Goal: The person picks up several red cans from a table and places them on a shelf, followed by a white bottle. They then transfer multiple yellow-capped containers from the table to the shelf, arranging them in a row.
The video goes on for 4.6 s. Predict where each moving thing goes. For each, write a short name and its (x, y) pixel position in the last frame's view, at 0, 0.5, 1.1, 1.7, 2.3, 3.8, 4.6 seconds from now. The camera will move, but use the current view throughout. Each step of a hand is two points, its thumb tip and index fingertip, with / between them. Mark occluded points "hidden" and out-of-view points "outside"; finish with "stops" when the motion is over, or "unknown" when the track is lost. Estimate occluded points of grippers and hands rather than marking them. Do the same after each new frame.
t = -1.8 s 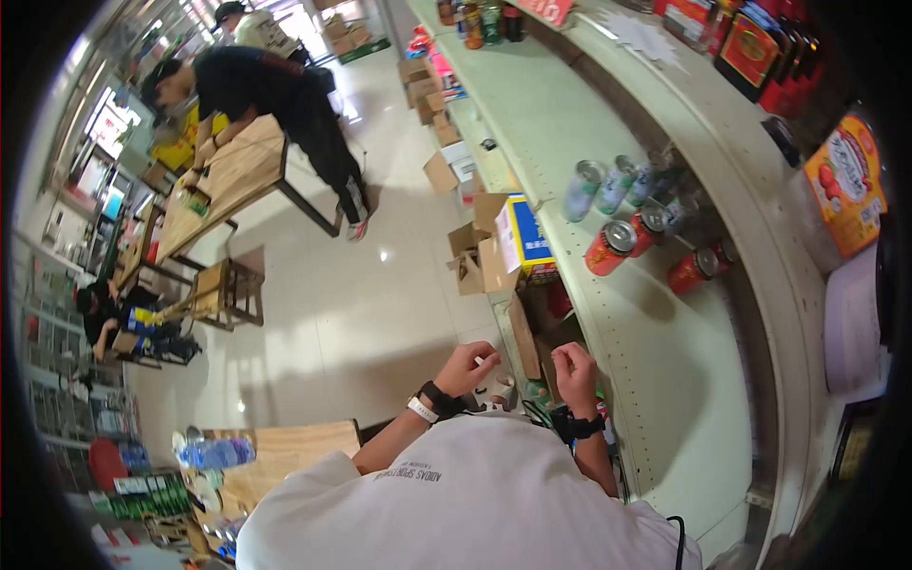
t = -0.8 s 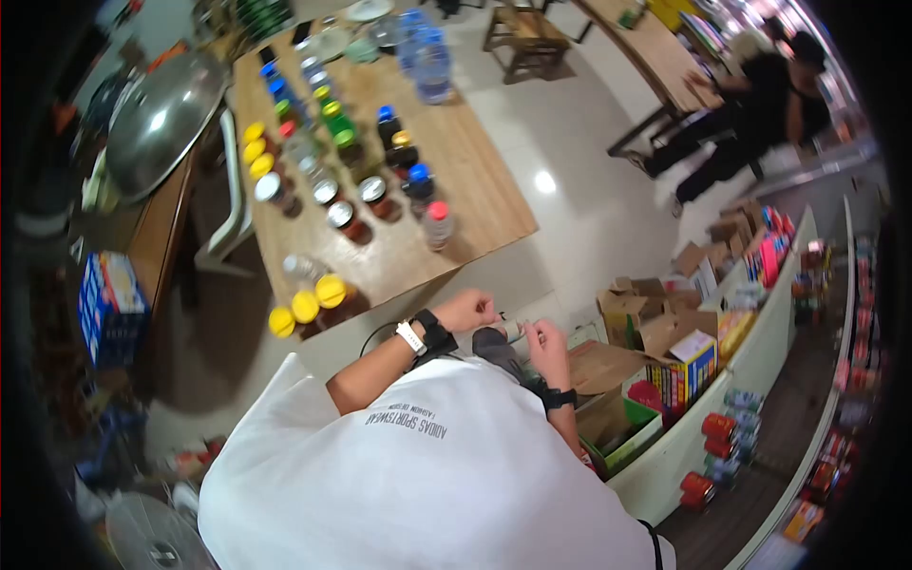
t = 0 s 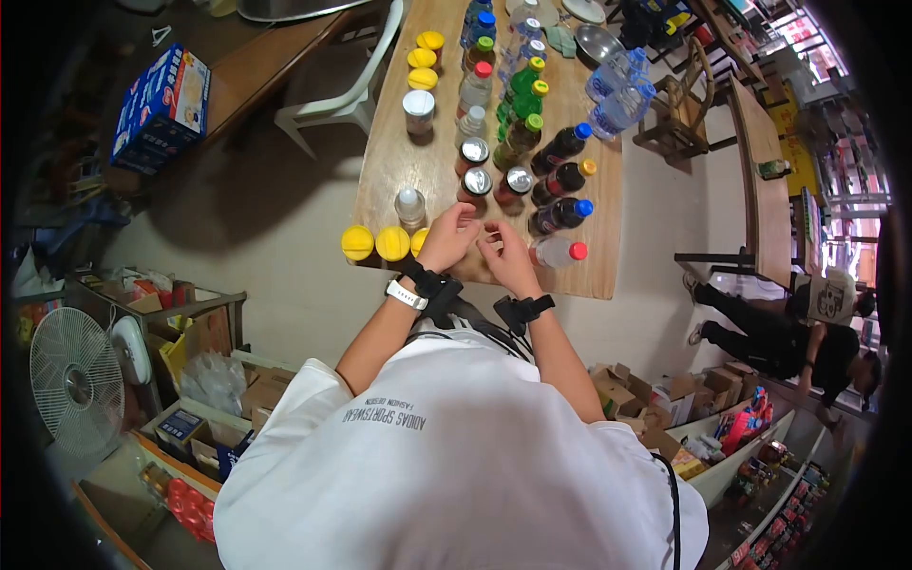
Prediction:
red drink can: (475, 188) (475, 187) (472, 194) (473, 189) (503, 245) (642, 389) (695, 456)
left hand: (477, 223)/(474, 210) (483, 193)/(474, 168) (478, 197)/(468, 169) (479, 194)/(469, 171) (506, 281)/(513, 224) (669, 390)/(670, 387) (714, 466)/(714, 461)
right hand: (482, 243)/(488, 226) (481, 193)/(491, 164) (474, 191)/(487, 166) (483, 191)/(490, 168) (519, 251)/(533, 229) (641, 415)/(681, 409) (690, 477)/(715, 482)

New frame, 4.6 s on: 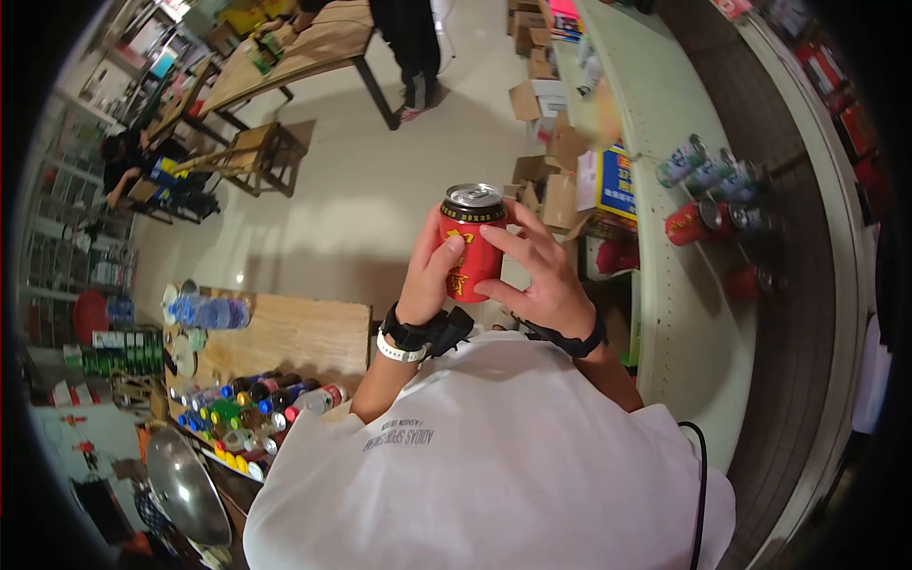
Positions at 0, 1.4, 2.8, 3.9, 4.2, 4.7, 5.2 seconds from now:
red drink can: (470, 244) (613, 189) (708, 289) (716, 289) stops
left hand: (456, 235)/(469, 205) (617, 162)/(639, 165) (703, 297)/(726, 281) (694, 281)/(714, 274) (699, 285)/(718, 273) (695, 288)/(715, 267) (691, 287)/(714, 263)
right hand: (479, 286)/(483, 228) (589, 186)/(638, 167) (699, 297)/(712, 307) (688, 292)/(713, 305) (690, 291)/(717, 302) (689, 291)/(721, 299) (736, 306)/(754, 311)

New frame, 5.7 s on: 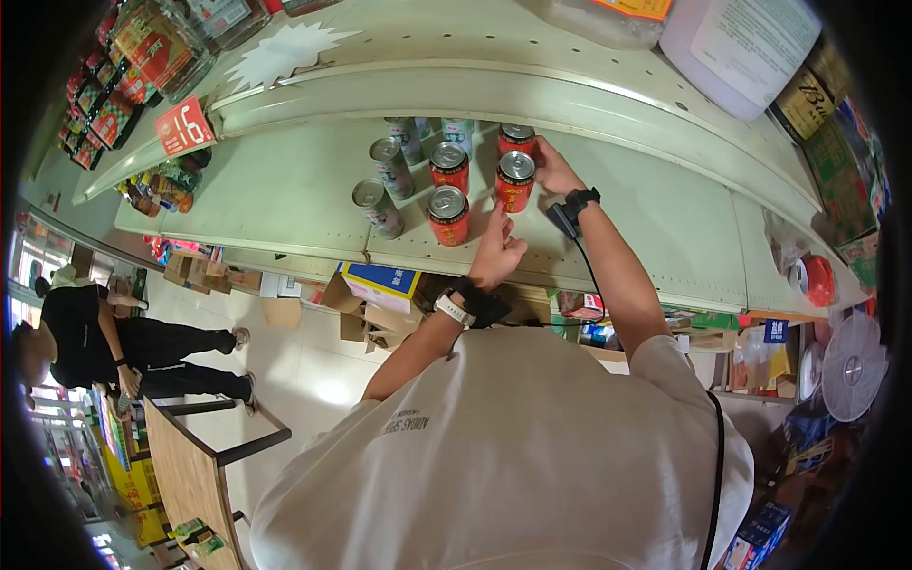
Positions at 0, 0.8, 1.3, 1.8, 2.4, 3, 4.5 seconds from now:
left hand: (520, 243)/(499, 199) (521, 247)/(503, 203) (519, 247)/(503, 205) (519, 246)/(503, 206) (431, 321)/(433, 316) (350, 425)/(350, 421) (576, 521)/(565, 525)
right hand: (523, 173)/(519, 140) (536, 183)/(540, 154) (521, 212)/(528, 186) (521, 209)/(527, 186) (469, 309)/(467, 307) (404, 377)/(406, 376) (544, 517)/(547, 513)

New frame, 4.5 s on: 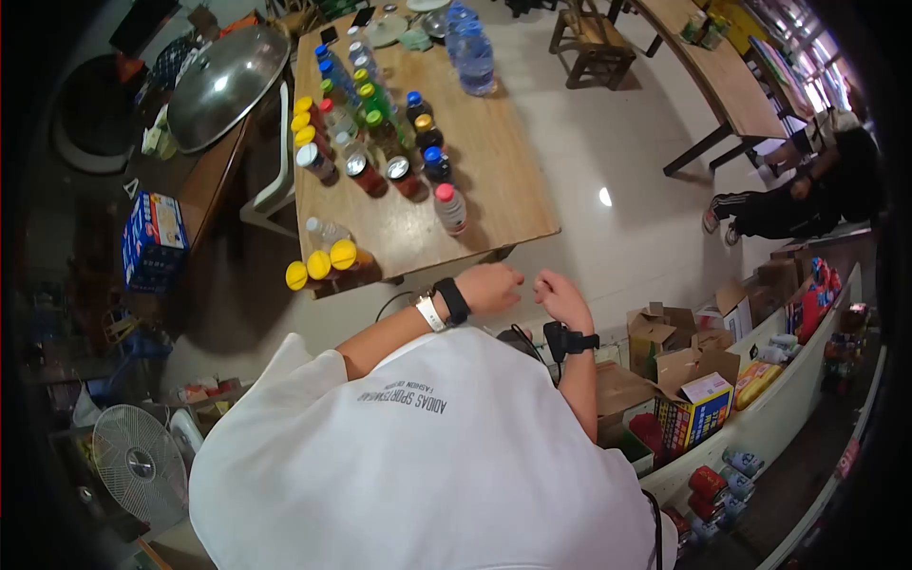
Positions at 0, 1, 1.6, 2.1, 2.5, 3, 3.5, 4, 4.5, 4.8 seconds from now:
red drink can: (403, 177) (389, 165) (386, 189) (398, 234) (434, 268) (525, 293) (606, 330) (656, 375) (712, 447) (724, 486)
left hand: (515, 299)/(517, 284) (406, 177)/(397, 155) (402, 204)/(393, 178) (409, 246)/(404, 219) (438, 287)/(435, 255) (509, 310)/(523, 279) (580, 332)/(599, 311) (641, 367)/(658, 356) (693, 441)/(698, 442) (695, 484)/(694, 492)
right hand: (543, 285)/(541, 290) (396, 191)/(406, 160) (401, 212)/(404, 188) (409, 257)/(414, 228) (440, 284)/(442, 263) (502, 310)/(514, 283) (575, 336)/(589, 314) (629, 369)/(636, 358) (674, 428)/(682, 434) (686, 466)/(688, 480)

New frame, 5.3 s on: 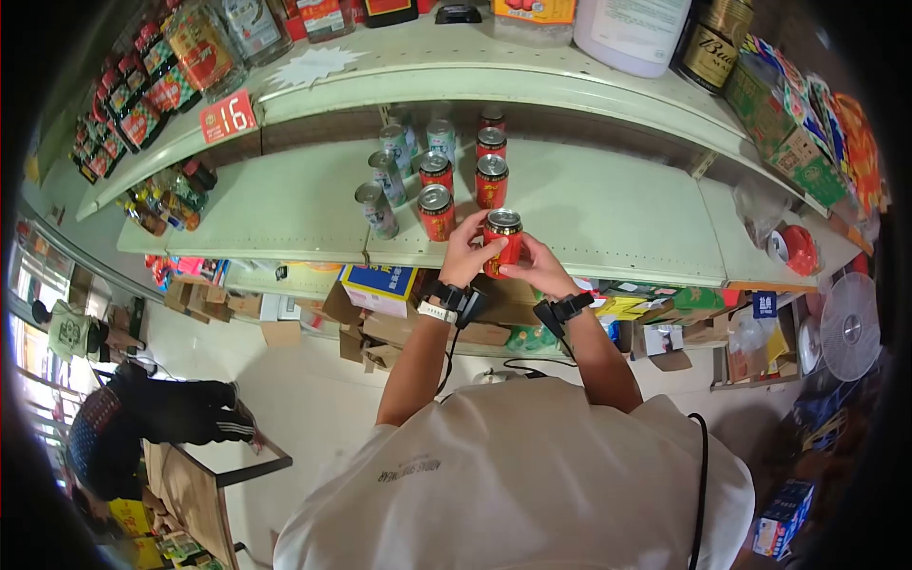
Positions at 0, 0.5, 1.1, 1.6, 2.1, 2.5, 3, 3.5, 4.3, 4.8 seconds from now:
red drink can: (502, 244) (495, 236) (497, 230) (496, 228) (496, 224) (494, 223) stops
left hand: (504, 241)/(493, 211) (500, 235)/(486, 204) (500, 253)/(481, 221) stops
right hand: (502, 268)/(503, 233) (497, 263)/(500, 228) (502, 253)/(514, 217) (506, 253)/(514, 231) (508, 250)/(514, 228) (508, 252)/(510, 238) stops

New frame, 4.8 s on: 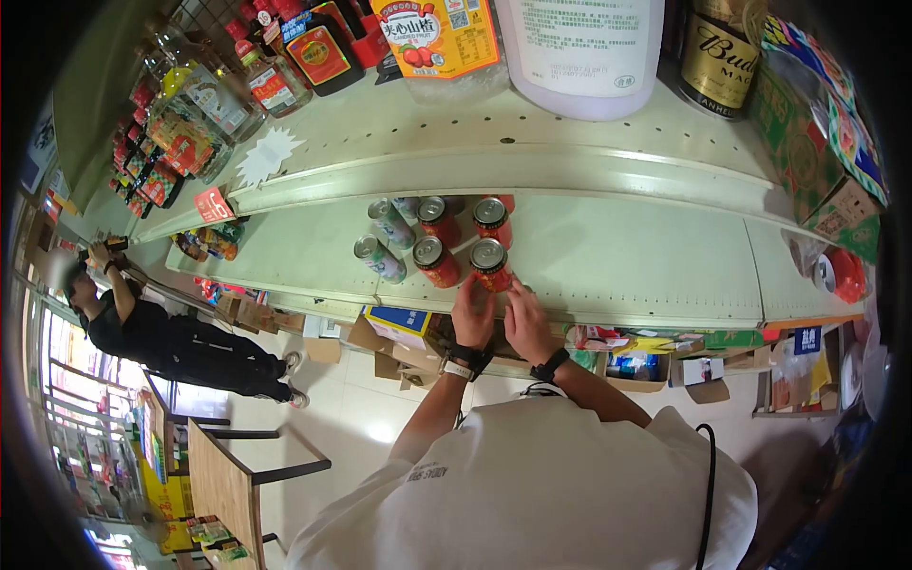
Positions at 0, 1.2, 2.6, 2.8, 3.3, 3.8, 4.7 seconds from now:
left hand: (492, 294)/(474, 273) (492, 444)/(490, 440) outside outside outside outside outside
right hand: (510, 308)/(510, 291) (496, 336)/(495, 328) outside outside outside outside outside

